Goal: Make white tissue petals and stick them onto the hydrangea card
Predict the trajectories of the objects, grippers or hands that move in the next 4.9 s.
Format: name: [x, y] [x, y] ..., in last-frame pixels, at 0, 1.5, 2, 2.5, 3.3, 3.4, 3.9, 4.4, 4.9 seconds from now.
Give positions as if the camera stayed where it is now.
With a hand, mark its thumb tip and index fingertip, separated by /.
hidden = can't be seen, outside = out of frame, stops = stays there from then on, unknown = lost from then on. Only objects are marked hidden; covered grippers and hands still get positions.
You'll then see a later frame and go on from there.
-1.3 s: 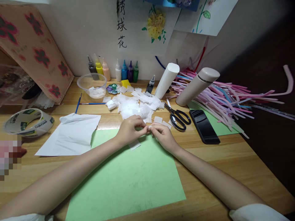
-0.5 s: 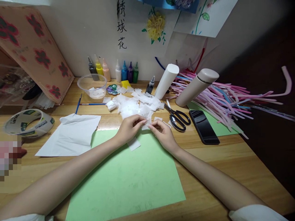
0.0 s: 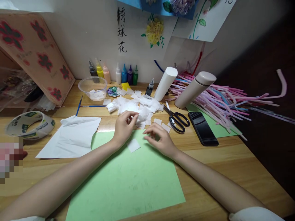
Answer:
small white tissue square: [134, 145] [149, 127] [148, 129] [148, 129] [148, 125] [148, 126] [148, 127] [148, 127] [146, 127]
left hand: [138, 115]/[139, 115] [148, 130]/[148, 128] [147, 129]/[145, 130] [147, 129]/[146, 129] [143, 123]/[144, 121] [146, 127]/[147, 126] [146, 127]/[147, 127] [147, 128]/[148, 127] [135, 113]/[135, 115]
right hand: [145, 137]/[144, 135] [150, 128]/[146, 133] [149, 131]/[145, 133] [148, 131]/[146, 133] [148, 129]/[146, 129] [149, 129]/[146, 129] [148, 129]/[145, 129] [148, 130]/[146, 130] [150, 128]/[148, 128]

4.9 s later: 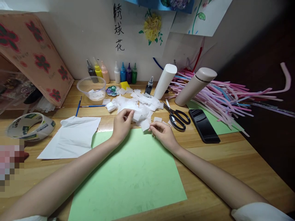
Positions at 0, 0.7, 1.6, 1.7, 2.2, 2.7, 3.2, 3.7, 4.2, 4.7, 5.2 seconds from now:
small white tissue square: hidden hidden [154, 121] [150, 122] [151, 122] [147, 125] [148, 124] [148, 127] [148, 127] [146, 125] hidden
left hand: [134, 112]/[135, 114] [144, 122]/[143, 116] [149, 133]/[151, 132] [148, 127]/[148, 121] [139, 120]/[143, 115] [147, 123]/[145, 125] [146, 125]/[146, 119] [147, 128]/[146, 128] [147, 128]/[145, 129] [138, 116]/[138, 120] [143, 128]/[148, 117]
right hand: [150, 127]/[148, 127] [150, 126]/[149, 129] [155, 122]/[154, 123] [155, 121]/[155, 124] [154, 122]/[150, 127] [151, 126]/[149, 135] [150, 126]/[150, 132] [151, 126]/[151, 135] [148, 129]/[147, 133] [149, 128]/[148, 131] [170, 127]/[170, 126]

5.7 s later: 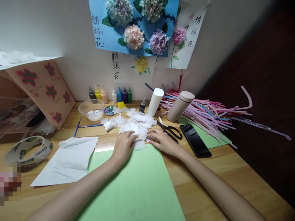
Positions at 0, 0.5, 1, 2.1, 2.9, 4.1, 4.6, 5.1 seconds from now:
white card with tissue hydrangeas: [16, 60] [16, 60] [16, 60] [16, 60] [16, 60] [16, 60] outside hidden
pile of white tissue squares: [136, 126] [133, 127] [131, 122] [129, 123] [128, 127] stops
left hand: [133, 142]/[139, 138] [125, 130]/[128, 122] [131, 139]/[137, 137] [129, 131]/[129, 125] [143, 160]/[142, 151] [2, 98]/[36, 107] outside outside
right hand: [151, 141]/[146, 139] [143, 131]/[144, 116] [143, 110]/[142, 114] [135, 118]/[139, 126] [151, 143]/[145, 133] [72, 91]/[78, 102] [11, 70]/[11, 69] [83, 106]/[83, 98]

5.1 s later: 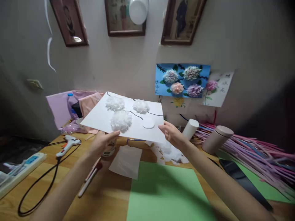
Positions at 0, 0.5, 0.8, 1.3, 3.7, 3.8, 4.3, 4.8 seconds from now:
white card with tissue hydrangeas: [129, 118] [178, 188] [177, 196] [169, 198] [187, 200] [184, 196] [172, 189] [160, 182]
large white tissue sheet: [127, 161] [123, 157] [133, 145] [140, 126] [133, 129] stops
pile of white tissue squares: [170, 152] [170, 152] [170, 152] [170, 152] [165, 138] stops
left hand: [122, 132]/[120, 125] [140, 175]/[140, 162] [133, 147]/[133, 148] [143, 126]/[144, 124] [162, 151]/[162, 151] [160, 145]/[160, 145] [158, 135]/[162, 131] [160, 147]/[161, 146]
right hand: [159, 127]/[154, 122] [206, 182]/[198, 175] [205, 188]/[192, 178] [197, 191]/[187, 184] [218, 187]/[205, 177] [217, 186]/[205, 176] [201, 184]/[191, 175] [184, 165]/[182, 165]

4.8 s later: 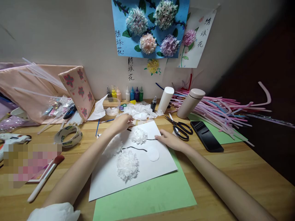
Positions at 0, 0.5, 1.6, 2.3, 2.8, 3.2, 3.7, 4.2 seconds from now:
white card with tissue hydrangeas: [133, 157] [123, 151] stops
thin tan stick tool: hidden hidden [171, 123] [156, 134] [158, 134] [168, 141] [156, 142] [152, 140]
white tissue petal: hidden hidden [124, 108] [135, 128] [143, 141] [145, 142] [142, 144] [143, 144]
left hand: [132, 122]/[134, 122] [132, 122]/[132, 125] [127, 109]/[126, 111] [140, 126]/[137, 129] [141, 139]/[143, 140] [143, 139]/[144, 142] [139, 138]/[142, 141] [139, 138]/[142, 140]
right hand: [155, 135]/[155, 135] [147, 124]/[147, 123] [177, 124]/[178, 127] [163, 143]/[161, 148] [158, 138]/[157, 129] [176, 144]/[170, 147] [164, 143]/[159, 143] [158, 140]/[155, 141]

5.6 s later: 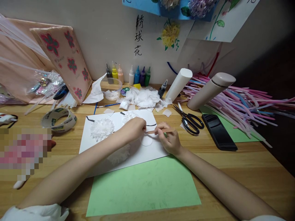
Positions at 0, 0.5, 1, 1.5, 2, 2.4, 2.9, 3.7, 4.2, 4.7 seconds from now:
thin tan stick tool: [159, 131] [170, 128] [168, 127] [170, 128] [159, 139] [158, 136] [165, 139] [157, 140] stops
left hand: [142, 129]/[144, 132] [127, 111]/[128, 113] [105, 113]/[105, 111] [109, 112]/[109, 112] [138, 134]/[139, 128] [137, 135]/[139, 132] [142, 133]/[144, 131] [143, 130]/[145, 130] stops
right hand: [159, 129]/[156, 134] [171, 125]/[166, 129] [170, 124]/[165, 127] [171, 125]/[166, 130] [159, 139]/[154, 141] [158, 136]/[154, 139] [164, 139]/[160, 141] [155, 140]/[150, 141] [149, 141]/[147, 140] [150, 139]/[148, 140]

